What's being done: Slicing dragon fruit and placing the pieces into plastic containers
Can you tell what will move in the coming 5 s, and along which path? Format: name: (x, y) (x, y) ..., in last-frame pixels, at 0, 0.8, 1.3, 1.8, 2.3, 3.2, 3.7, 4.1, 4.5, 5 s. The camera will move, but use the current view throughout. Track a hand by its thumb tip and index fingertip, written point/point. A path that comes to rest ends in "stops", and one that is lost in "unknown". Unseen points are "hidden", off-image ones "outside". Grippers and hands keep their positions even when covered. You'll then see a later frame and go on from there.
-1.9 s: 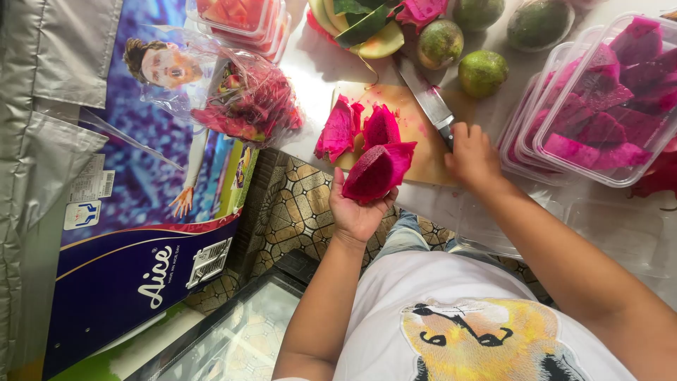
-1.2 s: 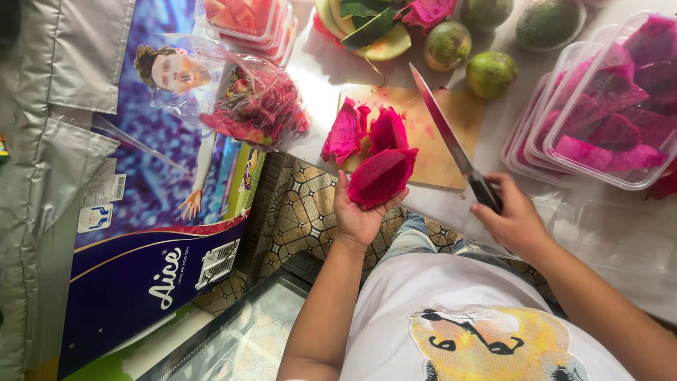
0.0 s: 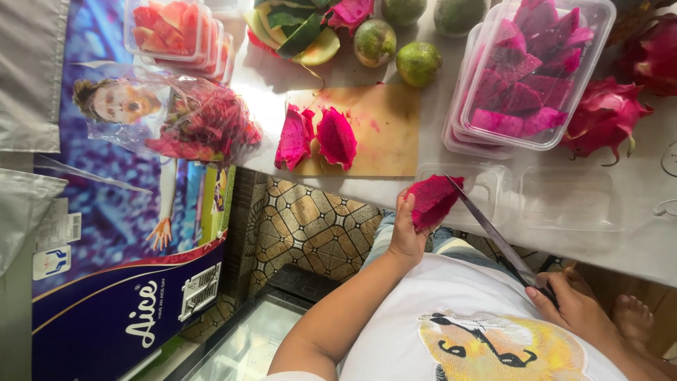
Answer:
kitchen knife with black handle: (502, 243) (518, 246) (503, 245) (512, 244) (503, 245) (511, 245) (500, 249) (502, 259) (510, 261) (516, 233)
dragon fruit wedge: (433, 200) (442, 205) (441, 204) (433, 208) (441, 198) (436, 205) (440, 190) (445, 196) (443, 203) (420, 216)
left hand: (412, 196)/(417, 189) (416, 197)/(423, 195) (419, 197)/(424, 195) (417, 197)/(420, 196) (415, 195)/(422, 185) (405, 193)/(424, 191) (404, 189)/(422, 175) (417, 194)/(425, 187) (419, 196)/(424, 196) (394, 204)/(406, 203)
right hand: (533, 293)/(536, 285) (553, 290)/(551, 289) (537, 288)/(542, 292) (551, 286)/(566, 292) (543, 290)/(549, 295) (556, 290)/(573, 297) (545, 294)/(560, 297) (538, 296)/(551, 299) (549, 303)/(572, 308) (557, 282)/(579, 288)

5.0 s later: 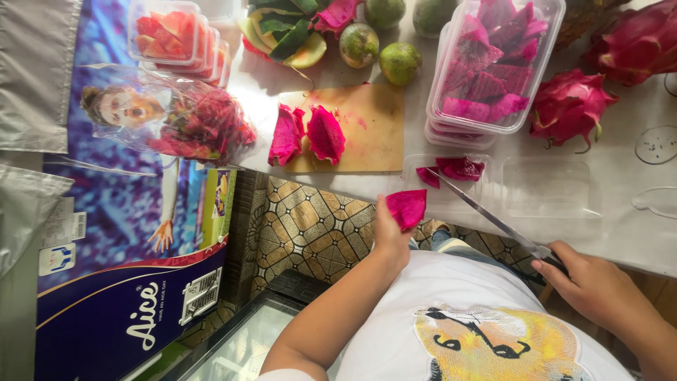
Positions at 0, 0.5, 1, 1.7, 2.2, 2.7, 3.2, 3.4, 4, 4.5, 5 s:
kitchen knife with black handle: (497, 221) (393, 166) (365, 155) (369, 151) (398, 135) (400, 142) (410, 141) (416, 139) (402, 104) (399, 57) (410, 52)
dragon fruit wedge: (406, 208) (179, 184) (151, 104) hidden hidden hidden hidden hidden hidden hidden hidden
dragon fruit wedge: (326, 134) (326, 134) (326, 134) (326, 134) (326, 134) (347, 128) (361, 110) (362, 113) (349, 138) (340, 150) (349, 156)
left hand: (380, 196)/(393, 197) (145, 211)/(151, 186) (79, 79)/(119, 109) (192, 88)/(201, 86) (329, 153)/(322, 160) (328, 134)/(341, 141) (348, 89)/(330, 111) (369, 93)/(338, 108) (342, 141)/(336, 127) (295, 147)/(308, 134) (305, 156)/(327, 136)
right hand: (537, 266)/(559, 271) (430, 209)/(427, 201) (398, 194)/(404, 191) (396, 189)/(407, 194) (418, 178)/(434, 191) (430, 186)/(426, 191) (437, 187)/(433, 192) (441, 185)/(436, 192) (396, 156)/(401, 151) (382, 135)/(392, 135) (390, 127)/(399, 128)

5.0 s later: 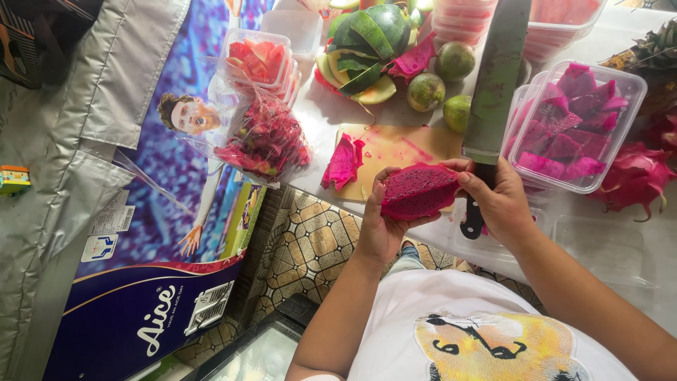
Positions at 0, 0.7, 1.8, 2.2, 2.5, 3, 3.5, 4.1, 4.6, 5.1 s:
kitchen knife with black handle: (492, 106) (484, 102) (471, 105) (453, 137) (452, 161) (376, 157) (420, 179) (441, 213) (444, 218) (447, 227)
dragon fruit wedge: (419, 190) (410, 198) (402, 197) (384, 184) (394, 201) (425, 225) (383, 203) (377, 196) (376, 201) (378, 206)
left hand: (377, 184)/(395, 169) (366, 193)/(391, 182) (342, 194)/(387, 184) (340, 193)/(369, 173) (334, 189)/(394, 181) (365, 186)/(427, 209) (328, 184)/(390, 186) (321, 178)/(379, 175) (328, 179)/(380, 180) (337, 178)/(384, 186)
right hand: (461, 170)/(468, 171) (442, 183)/(459, 171) (437, 176)/(452, 164) (480, 201)/(486, 201) (486, 207)/(491, 196) (430, 196)/(412, 193) (474, 213)/(484, 205) (499, 242)/(510, 224) (487, 243)/(505, 232) (490, 252)/(514, 246)

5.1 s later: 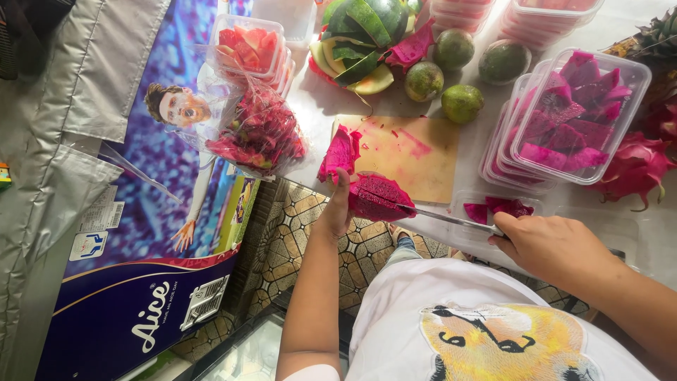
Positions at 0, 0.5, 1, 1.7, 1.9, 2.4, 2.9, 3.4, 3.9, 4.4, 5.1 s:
kitchen knife with black handle: (450, 218) (501, 228) (519, 246) (541, 276) (537, 279) (541, 273) (530, 272) (524, 277) (526, 272) (534, 268) (527, 283)
dragon fruit wedge: (379, 198) (363, 193) (437, 217) (478, 241) (479, 241) (467, 243) (466, 228) (469, 227) (461, 237) (456, 236) (470, 220)
left hand: (337, 170)/(385, 178) (318, 177)/(364, 174) (406, 215)/(429, 204) (459, 243)/(461, 231) (462, 242)/(462, 230) (449, 237)/(450, 232) (444, 237)/(440, 220) (445, 235)/(446, 220) (448, 234)/(442, 231) (428, 242)/(442, 226) (448, 232)/(446, 212)
right hand: (493, 243)/(517, 236) (546, 258)/(584, 261) (564, 289)/(568, 290) (583, 320)/(600, 328) (569, 314)/(584, 322) (581, 311)/(598, 321) (577, 314)/(584, 316) (555, 310)/(568, 314) (567, 309)/(579, 314) (581, 311)/(588, 312) (581, 327)/(585, 320)

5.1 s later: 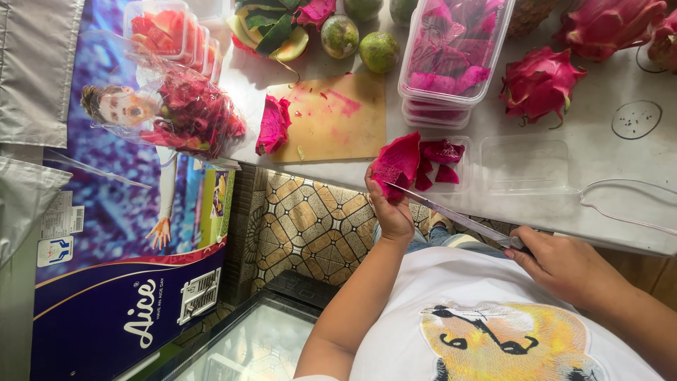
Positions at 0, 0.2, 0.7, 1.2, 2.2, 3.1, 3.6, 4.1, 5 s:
kitchen knife with black handle: (461, 220) (462, 222) (468, 226) (475, 224) (486, 199) (361, 142) (379, 166) (383, 160) (420, 135)
dragon fruit wedge: (396, 166) (397, 165) (401, 176) (404, 177) (383, 193) (210, 158) (297, 135) (83, 93) hidden
left hand: (372, 181)/(375, 163) (377, 182)/(377, 164) (387, 186)/(388, 180) (393, 182)/(393, 180) (357, 196)/(371, 189) (170, 180)/(198, 158) (256, 133)/(288, 125) (62, 80)/(63, 85) (128, 65)/(141, 93)
right hand: (511, 253)/(519, 247) (504, 254)/(516, 250) (508, 258)/(530, 259) (514, 256)/(532, 258) (522, 235)/(544, 244) (387, 178)/(394, 176) (412, 188)/(424, 175) (417, 187)/(427, 171) (446, 169)/(456, 159)

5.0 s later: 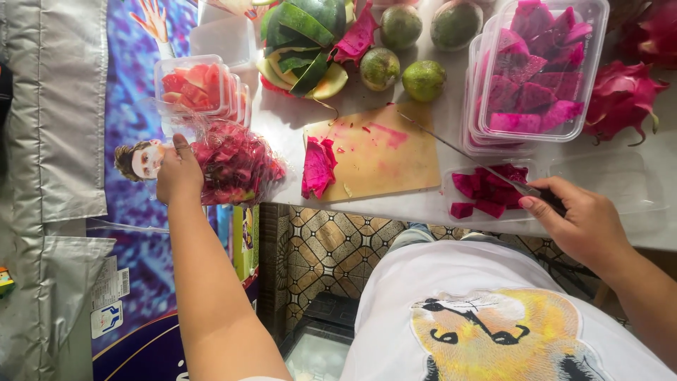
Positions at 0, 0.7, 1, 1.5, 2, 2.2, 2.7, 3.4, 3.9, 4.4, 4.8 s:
kitchen knife with black handle: (487, 167) (495, 180) (511, 188) (547, 206) (553, 213) (534, 209) (486, 214) (644, 172) (656, 210) outside (540, 219)
whole dragon fruit: (620, 101) (620, 101) (620, 101) (620, 101) (620, 101) (620, 101) (620, 101) (620, 101) (606, 99) outside (494, 215)
left hand: (174, 133)/(183, 155) (175, 147)/(162, 150) (250, 167)/(248, 164) (443, 206)/(437, 211) (445, 204)/(439, 211) (452, 207)/(447, 216) (384, 223)/(384, 222) (616, 176)/(570, 148) (631, 83)/(545, 85) outside/(604, 88) (488, 212)/(453, 196)
right hand: (526, 203)/(531, 190) (535, 214)/(538, 204) (553, 219)/(558, 218) (575, 236)/(574, 235) (587, 244)/(588, 238) (576, 240)/(576, 241) (527, 236)/(531, 233) (616, 226)/(623, 233) (651, 256)/(656, 256) (662, 260)/outside (570, 246)/(571, 236)

